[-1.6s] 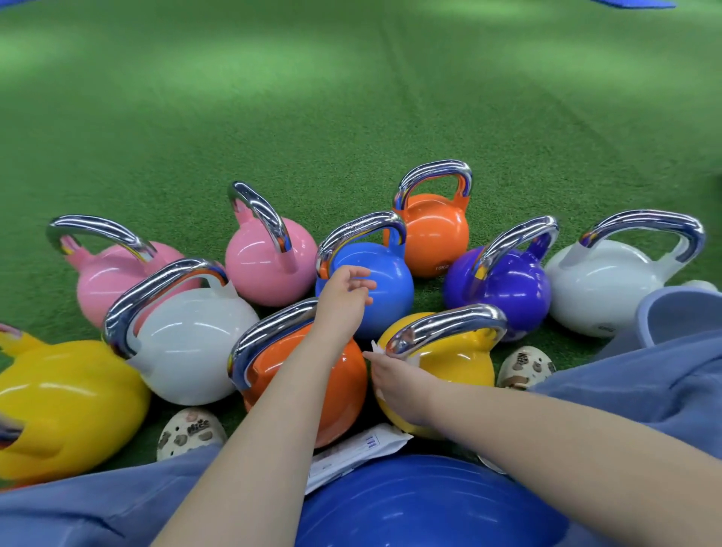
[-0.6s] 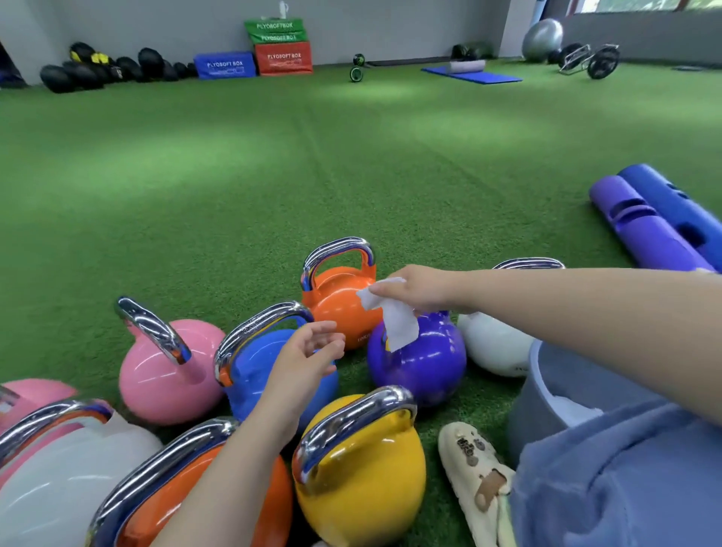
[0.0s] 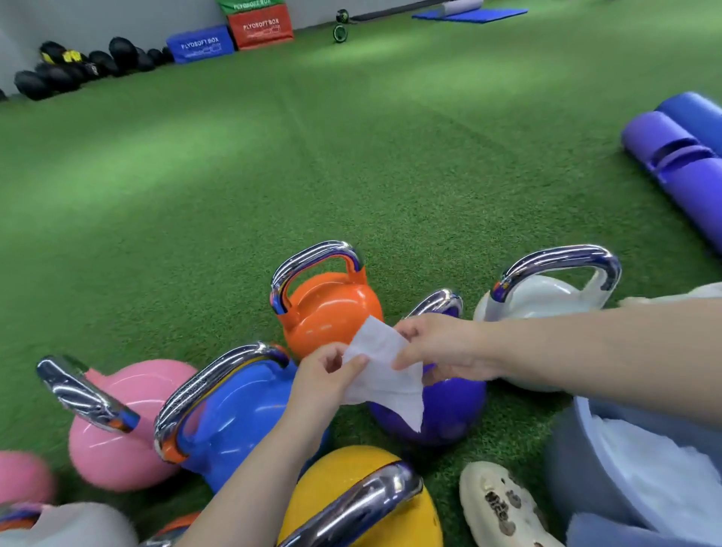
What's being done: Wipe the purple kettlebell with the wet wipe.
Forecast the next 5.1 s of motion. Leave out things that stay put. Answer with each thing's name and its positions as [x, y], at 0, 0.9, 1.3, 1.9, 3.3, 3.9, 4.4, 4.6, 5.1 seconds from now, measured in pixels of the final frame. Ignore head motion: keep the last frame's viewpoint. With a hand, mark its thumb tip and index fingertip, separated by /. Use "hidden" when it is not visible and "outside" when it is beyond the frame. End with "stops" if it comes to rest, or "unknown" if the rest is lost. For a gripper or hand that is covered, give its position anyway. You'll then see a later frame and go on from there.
white wet wipe: [386, 371] [385, 390] [379, 395] [389, 403] [393, 384] [389, 380] [421, 334] [418, 336] [427, 333]
left hand: [363, 355]/[363, 364] [364, 384]/[367, 376] [413, 398]/[394, 407] [415, 402]/[403, 408] [387, 404]/[391, 392] [420, 377]/[403, 379] [439, 270]/[430, 305] [424, 274]/[428, 330] [436, 270]/[418, 302]
right hand: [390, 368]/[377, 357] [413, 391]/[386, 375] [409, 388]/[380, 376] [412, 407]/[387, 376] [439, 382]/[420, 376] [439, 378]/[418, 374] [438, 381]/[417, 378] [439, 383]/[421, 377] [450, 366]/[438, 356]

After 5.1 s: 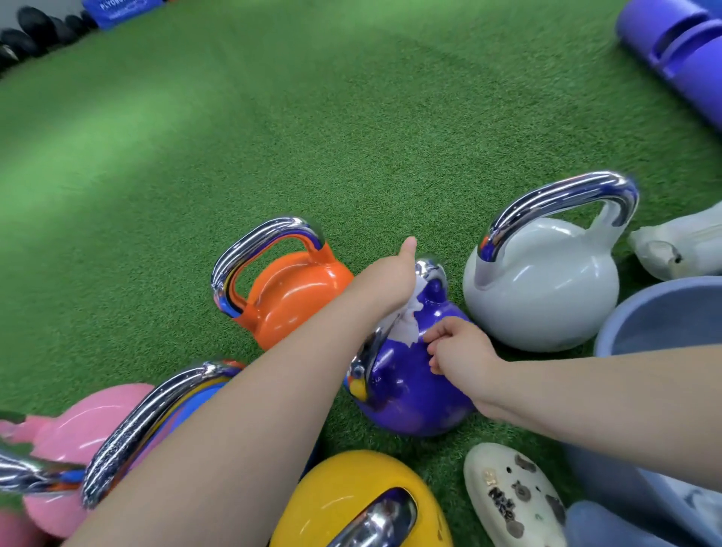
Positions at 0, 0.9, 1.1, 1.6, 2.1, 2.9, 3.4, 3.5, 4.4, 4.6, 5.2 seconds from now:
white wet wipe: [407, 316] [406, 307] [417, 296] [443, 272] [430, 291] [429, 275] [442, 303] [437, 305] [433, 302] [430, 300] [419, 281]
left hand: [407, 238]/[394, 278] [400, 274]/[401, 303] [410, 257]/[411, 278] [433, 267]/[444, 272] [375, 245]/[380, 250] [379, 238]/[381, 257] [379, 235]/[380, 256] [378, 236]/[379, 257] [378, 236]/[380, 256] [380, 234]/[381, 256] [373, 238]/[374, 256]
right hand: [440, 348]/[424, 342] [371, 271]/[377, 281] [388, 255]/[393, 267] [396, 230]/[377, 224] [379, 261]/[397, 274] [388, 252]/[398, 275] [438, 258]/[439, 292] [439, 265]/[432, 287] [416, 303]/[419, 294] [415, 297]/[420, 301] [410, 286]/[407, 279]

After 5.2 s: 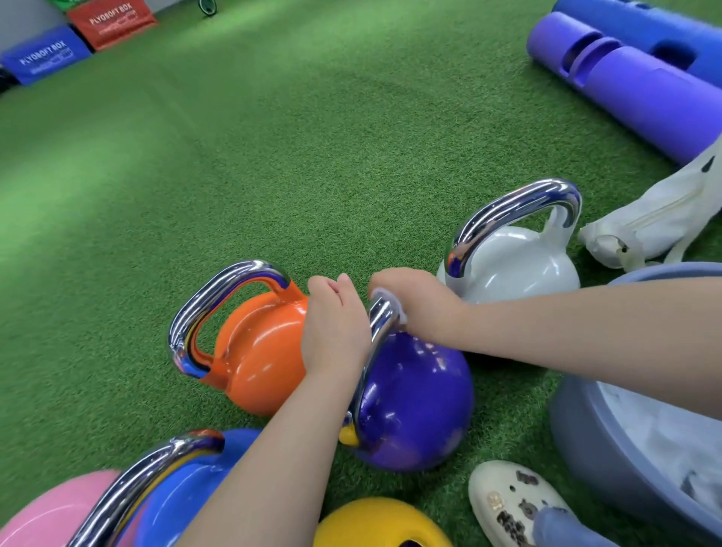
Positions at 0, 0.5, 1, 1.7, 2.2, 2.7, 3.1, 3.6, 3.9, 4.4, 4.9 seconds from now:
white wet wipe: [391, 308] [408, 314] [401, 307] [395, 305] [366, 352] [347, 397] [370, 322] [353, 418] [358, 426] [392, 429] [371, 434]
left hand: [338, 272]/[342, 290] [332, 265]/[342, 288] [353, 266]/[386, 287] [358, 266]/[380, 298] [287, 272]/[315, 273] [270, 367]/[278, 360] [304, 386]/[312, 376] [297, 411]/[308, 396] [299, 412]/[308, 398] [314, 438]/[325, 439] [386, 434]/[389, 481]
right hand: [384, 314]/[379, 308] [396, 320]/[381, 324] [400, 350]/[392, 267] [405, 295]/[372, 301] [366, 325]/[370, 344] [322, 381]/[342, 363] [360, 296]/[353, 310] [324, 452]/[352, 428] [331, 461]/[356, 416] [375, 427]/[373, 408] [381, 442]/[368, 402]

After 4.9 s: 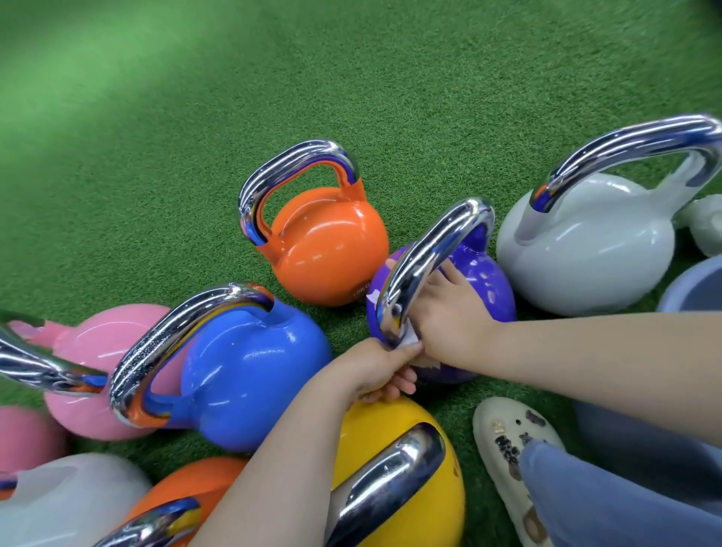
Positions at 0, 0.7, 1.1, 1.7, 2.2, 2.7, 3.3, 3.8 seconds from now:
white wet wipe: [406, 336] [400, 345] [394, 344] [394, 352] [400, 325] [445, 261] [477, 237] [468, 237]
left hand: [423, 339]/[416, 376] [373, 333]/[390, 350] [386, 332]/[404, 323] [398, 349]/[401, 340] [422, 318]/[415, 303] [481, 216]/[453, 241] [515, 210]/[484, 231] [514, 222]/[509, 202]
right hand: [412, 348]/[408, 311] [432, 328]/[417, 323] [429, 329]/[421, 317] [437, 297]/[427, 307] [443, 310]/[436, 307] [506, 308]/[483, 308] [493, 148]/[478, 164] [450, 139]/[436, 173]

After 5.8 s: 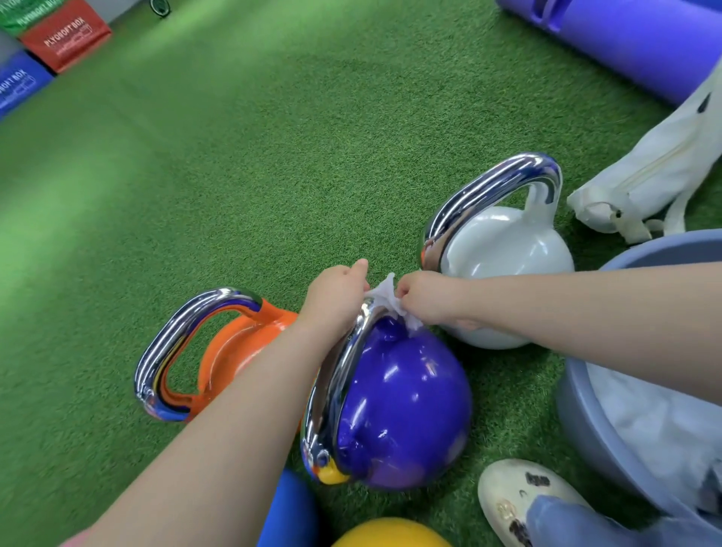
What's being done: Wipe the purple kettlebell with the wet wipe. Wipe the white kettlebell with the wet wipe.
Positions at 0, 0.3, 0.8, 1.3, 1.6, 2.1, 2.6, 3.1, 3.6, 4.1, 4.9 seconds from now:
white wet wipe: [390, 299] [392, 311] [379, 318] [395, 297] [393, 302] [367, 324] [393, 318] [396, 342] [332, 380] [361, 457] [437, 244]
left hand: [363, 255]/[373, 285] [374, 269]/[376, 306] [365, 275]/[377, 307] [350, 258]/[375, 294] [348, 257]/[373, 295] [310, 244]/[317, 263] [312, 242]/[323, 261] [301, 239]/[322, 260] [240, 339]/[281, 343] [247, 359]/[286, 365] [441, 219]/[430, 240]
right hand: [403, 305]/[395, 316] [410, 307]/[400, 317] [386, 352]/[378, 333] [425, 340]/[428, 329] [402, 310]/[392, 305] [350, 336]/[344, 320] [370, 328]/[380, 337] [375, 365]/[382, 340] [359, 416]/[328, 391] [367, 459]/[338, 436] [428, 229]/[413, 236]

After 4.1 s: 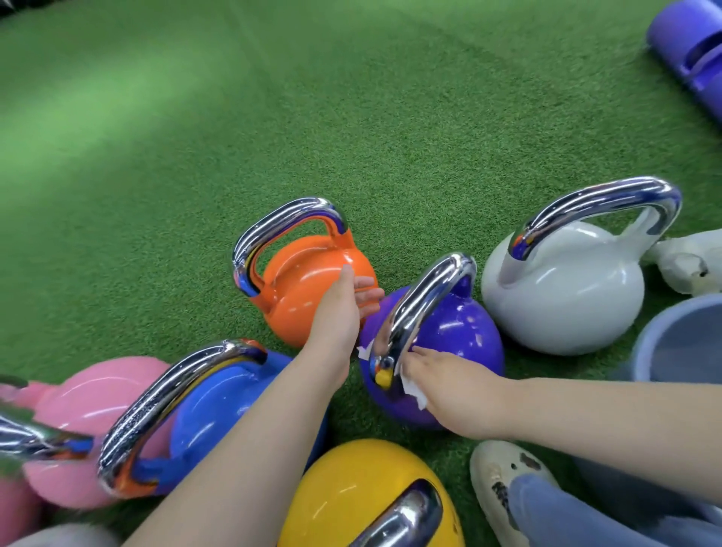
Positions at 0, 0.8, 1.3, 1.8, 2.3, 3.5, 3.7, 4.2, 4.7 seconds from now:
white wet wipe: [404, 380] [555, 225] [553, 187] [581, 228] [560, 249] [572, 286] [565, 300] [564, 290] [545, 293]
left hand: [344, 261]/[377, 279] [572, 203]/[549, 219] [510, 175]/[504, 152] [601, 165]/[573, 208] [548, 188]/[552, 231] [606, 300]/[585, 274] [584, 311]/[574, 284] [585, 301]/[576, 295] [536, 302]/[550, 307]
right hand: [410, 383]/[387, 357] [548, 210]/[536, 210] [584, 153]/[574, 131] [620, 172]/[637, 190] [604, 193]/[580, 217] [607, 173]/[599, 209] [610, 172]/[600, 209] [611, 173]/[593, 211] [611, 172]/[584, 210]

